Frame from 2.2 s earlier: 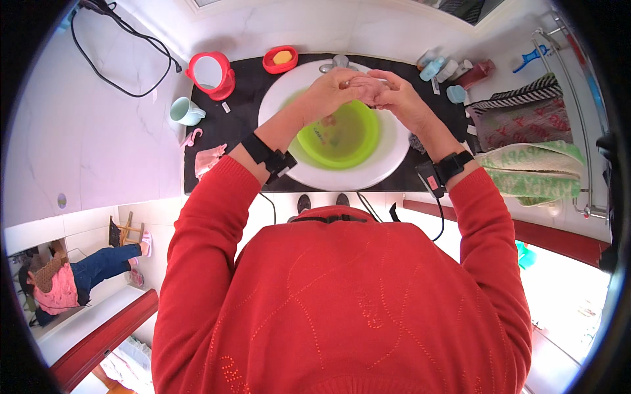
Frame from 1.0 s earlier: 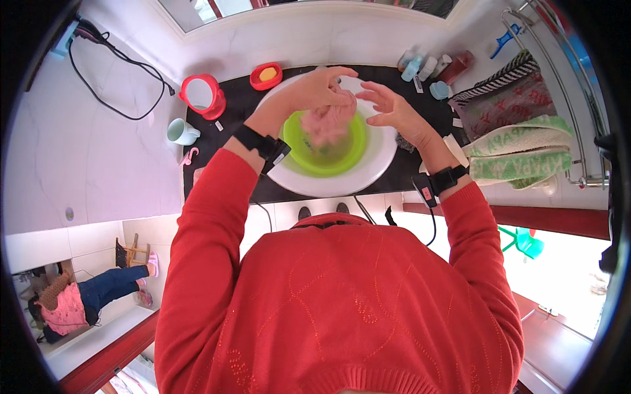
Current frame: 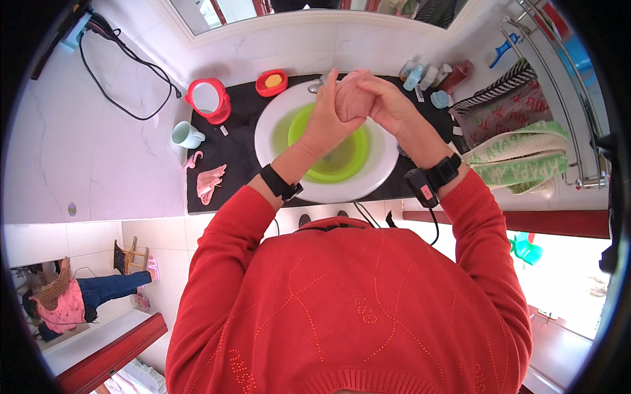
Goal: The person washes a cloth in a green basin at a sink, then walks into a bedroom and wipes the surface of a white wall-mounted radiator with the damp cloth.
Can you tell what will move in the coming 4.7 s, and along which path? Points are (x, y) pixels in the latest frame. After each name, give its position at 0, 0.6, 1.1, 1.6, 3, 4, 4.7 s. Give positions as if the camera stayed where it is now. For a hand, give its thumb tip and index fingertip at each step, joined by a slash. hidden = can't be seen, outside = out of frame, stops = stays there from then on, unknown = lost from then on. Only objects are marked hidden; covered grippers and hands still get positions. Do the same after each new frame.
pink cloth with dark stitched edge: (352, 98) (345, 133) (351, 132) (355, 132) (348, 91) (347, 110) (331, 119)
left hand: (364, 120)/(337, 69) (351, 115)/(378, 115) (341, 132)/(356, 113) (336, 131)/(346, 111) (343, 107)/(339, 100) (340, 116)/(337, 110) (326, 111)/(328, 121)
right hand: (362, 80)/(352, 72) (374, 112)/(351, 97) (355, 131)/(358, 123) (357, 121)/(346, 134) (352, 89)/(356, 81) (345, 123)/(343, 117) (377, 112)/(373, 99)

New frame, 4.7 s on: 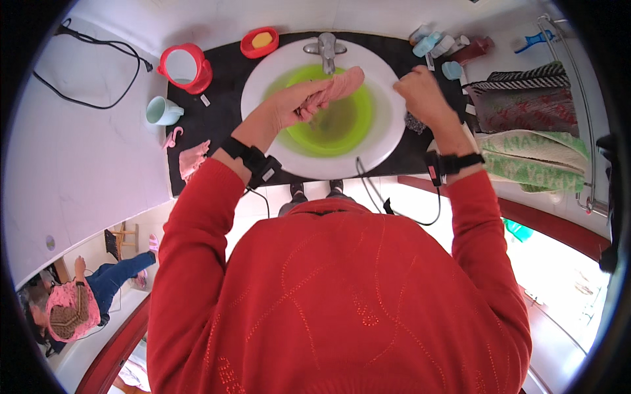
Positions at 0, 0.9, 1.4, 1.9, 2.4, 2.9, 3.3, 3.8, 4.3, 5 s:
pink cloth with dark stitched edge: (333, 89) (376, 98) (340, 59) (349, 95) (347, 81) (348, 91) (321, 103) (285, 122) (190, 215) (161, 331)
left hand: (328, 80)/(329, 91) (369, 99)/(371, 100) (334, 48)/(352, 55) (360, 86)/(386, 115) (337, 95)/(336, 76) (341, 98)/(338, 88) (347, 96)/(343, 88) (280, 114)/(286, 139) (203, 226)/(194, 220) (164, 343)/(162, 334)
right hand: (389, 84)/(385, 68) (392, 81)/(394, 84) (411, 66)/(417, 30) (382, 73)/(360, 47) (345, 83)/(351, 76) (346, 109)/(341, 108) (352, 109)/(345, 95) (377, 120)/(363, 105) (233, 195)/(223, 183) (147, 326)/(141, 329)

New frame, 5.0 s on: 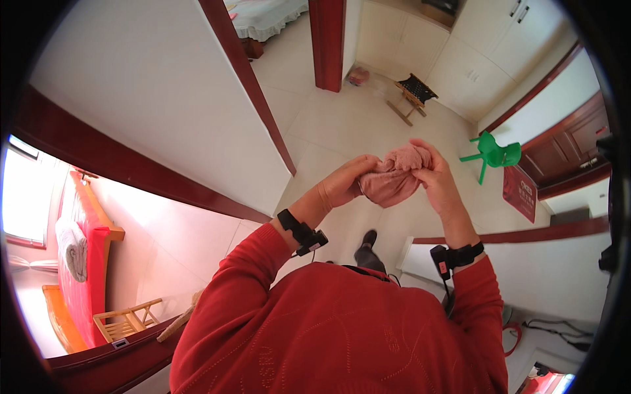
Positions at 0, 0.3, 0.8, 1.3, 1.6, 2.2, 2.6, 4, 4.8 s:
pink cloth with dark stitched edge: (393, 176) (387, 115) (382, 85) (314, 57) (308, 47) (251, 58) (224, 58) (148, 65) (151, 47)
left hand: (372, 156)/(383, 164) (335, 83)/(339, 82) (309, 62)/(306, 61) (284, 48)/(285, 48) (281, 54)/(284, 44) (233, 66)/(230, 69) (205, 62)/(206, 71) (142, 59)/(142, 62) (145, 58)/(141, 59)
right hand: (418, 171)/(414, 143) (405, 121)/(403, 115) (374, 78)/(371, 79) (319, 46)/(314, 49) (294, 43)/(288, 49) (252, 54)/(249, 58) (217, 58)/(218, 61) (147, 61)/(146, 62) (148, 43)/(147, 46)

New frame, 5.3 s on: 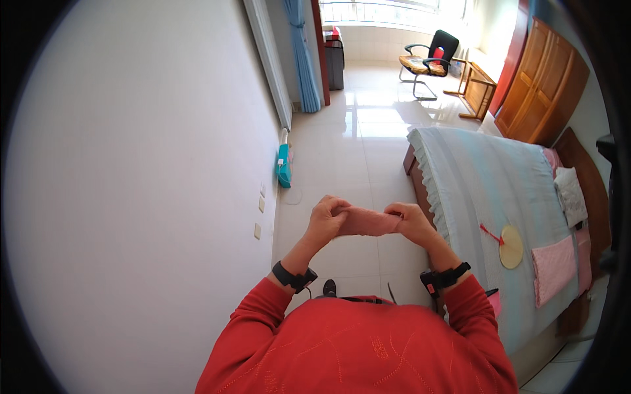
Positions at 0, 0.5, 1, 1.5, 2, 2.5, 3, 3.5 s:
pink cloth with dark stitched edge: (368, 222) (348, 154) (343, 92) (345, 64) (334, 60) (309, 17) outside outside
left hand: (344, 212)/(346, 206) (327, 136)/(324, 122) (321, 86)/(343, 88) (355, 76)/(353, 64) (331, 61)/(329, 58) (268, 79)/(267, 82) (250, 108)/(247, 111) (261, 114)/(257, 116)
right hand: (390, 220)/(385, 214) (369, 131)/(357, 134) (351, 109)/(338, 104) (355, 61)/(345, 61) (330, 56)/(325, 57) (316, 13)/(309, 13) outside outside

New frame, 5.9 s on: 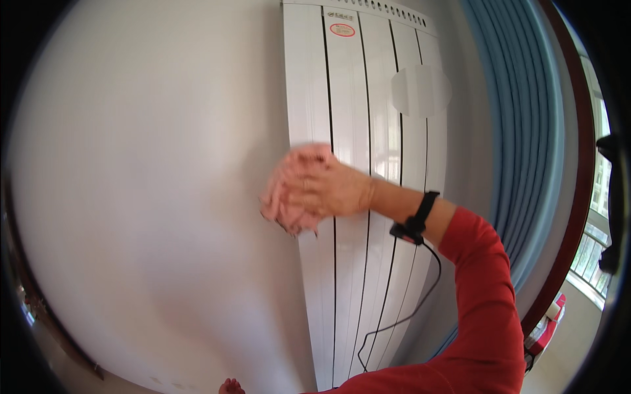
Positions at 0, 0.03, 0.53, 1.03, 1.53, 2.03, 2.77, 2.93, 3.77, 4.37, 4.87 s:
pink cloth with dark stitched edge: (296, 188) (294, 173) (389, 46) (414, 133) (309, 181) (288, 109) (292, 138) (293, 144) (308, 198) (310, 299) (315, 334)
left hand: (227, 379)/(228, 378) (225, 379)/(227, 380) (232, 376)/(236, 375) (227, 347)/(230, 345) (233, 354)/(234, 351) (234, 350)/(236, 348) (241, 342)/(244, 339) (238, 344)/(241, 341) (233, 348)/(236, 346) (218, 366)/(221, 364) (197, 380)/(199, 377)
right hand: (310, 208)/(288, 193) (306, 195)/(286, 178) (380, 53)/(387, 39) (402, 142)/(405, 129) (323, 190)/(302, 186) (297, 130)/(285, 129) (287, 95)/(283, 88) (297, 164)/(289, 159) (319, 203)/(305, 194) (320, 298)/(307, 301) (327, 341)/(318, 340)

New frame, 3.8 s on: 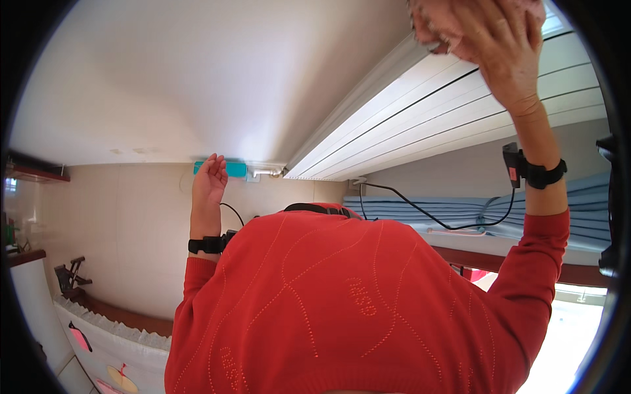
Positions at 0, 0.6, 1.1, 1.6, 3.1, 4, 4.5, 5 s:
pink cloth with dark stitched edge: (454, 22) (338, 118) (313, 147) (424, 92) (436, 140) (393, 120) (582, 70) (511, 107)
left hand: (211, 160)/(214, 154) (192, 191)/(195, 184) (172, 222)/(171, 215) (195, 166)/(197, 158) (188, 152)/(192, 146) outside outside outside
right hand: (462, 41)/(457, 15) (351, 122)/(333, 120) (325, 161)/(315, 156) (428, 115)/(425, 98) (430, 132)/(438, 134) (392, 129)/(389, 112) (565, 65)/(577, 73) unknown

